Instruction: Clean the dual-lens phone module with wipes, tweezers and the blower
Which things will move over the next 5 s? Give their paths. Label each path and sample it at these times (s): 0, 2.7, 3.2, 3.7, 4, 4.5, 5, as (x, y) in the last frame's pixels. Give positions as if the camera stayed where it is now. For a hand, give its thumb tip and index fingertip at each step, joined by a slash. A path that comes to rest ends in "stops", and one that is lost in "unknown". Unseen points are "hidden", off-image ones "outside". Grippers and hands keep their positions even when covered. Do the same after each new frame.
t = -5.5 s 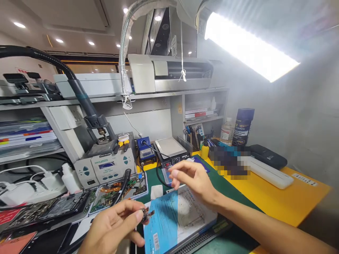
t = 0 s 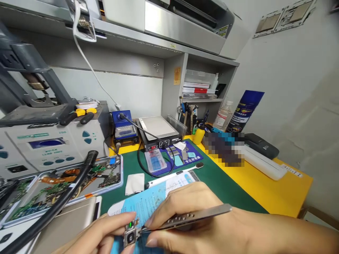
dual-lens phone camera module: hidden hidden hidden (140, 239) (143, 246) stops
perforated metal tweezers: (185, 219) (203, 215) (183, 175) (185, 166) (187, 173) (185, 185) (185, 186)
right hand: (152, 253)/(149, 233) (160, 238)/(153, 242) (163, 188)/(168, 193) (168, 176)/(172, 182) (164, 194)/(167, 198) (159, 220)/(165, 211) (158, 220)/(166, 212)

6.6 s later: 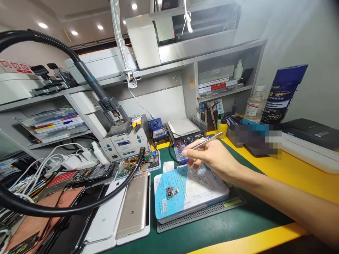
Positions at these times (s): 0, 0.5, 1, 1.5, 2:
perforated metal tweezers: (201, 145) (199, 148) (197, 152) (192, 161) (190, 162)
right hand: (182, 152)/(184, 154) (182, 157)/(187, 161) (179, 166)/(186, 168) (176, 174)/(182, 176) (173, 171)/(178, 175)

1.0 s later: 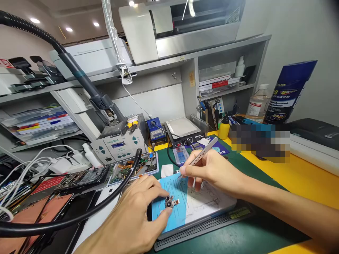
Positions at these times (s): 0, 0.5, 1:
dual-lens phone camera module: (169, 202) (166, 195) (167, 195)
perforated metal tweezers: (199, 157) (193, 167) (191, 168)
left hand: (164, 206)/(170, 201) (159, 200)/(168, 191) (160, 203)/(168, 189)
right hand: (179, 173)/(186, 174) (175, 182)/(182, 185) (172, 179)/(177, 183)

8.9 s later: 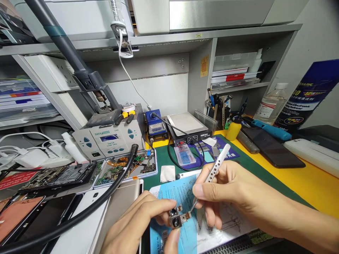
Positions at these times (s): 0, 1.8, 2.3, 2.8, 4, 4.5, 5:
perforated metal tweezers: (211, 177) (210, 177) (210, 177) (210, 176) (222, 216) (224, 219) (221, 253)
right hand: (193, 194)/(202, 206) (193, 195)/(201, 207) (192, 194)/(200, 208) (193, 188)/(201, 204) outside/(186, 253) outside outside

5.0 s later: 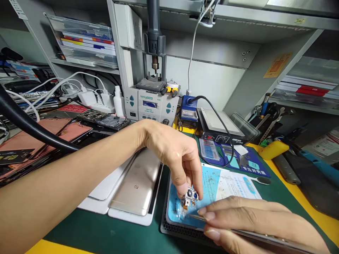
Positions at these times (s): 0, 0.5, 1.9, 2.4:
dual-lens phone camera module: (191, 195) (193, 190) (214, 200) (233, 174)
perforated metal tweezers: (262, 239) (263, 191) (261, 182) (277, 164)
left hand: (187, 198)/(204, 205) (186, 192)/(207, 198) (216, 228)/(215, 187) (231, 177)/(238, 163)
right hand: (207, 236)/(201, 225) (221, 198)/(217, 198) (231, 185)/(231, 196) (250, 161)/(249, 175)

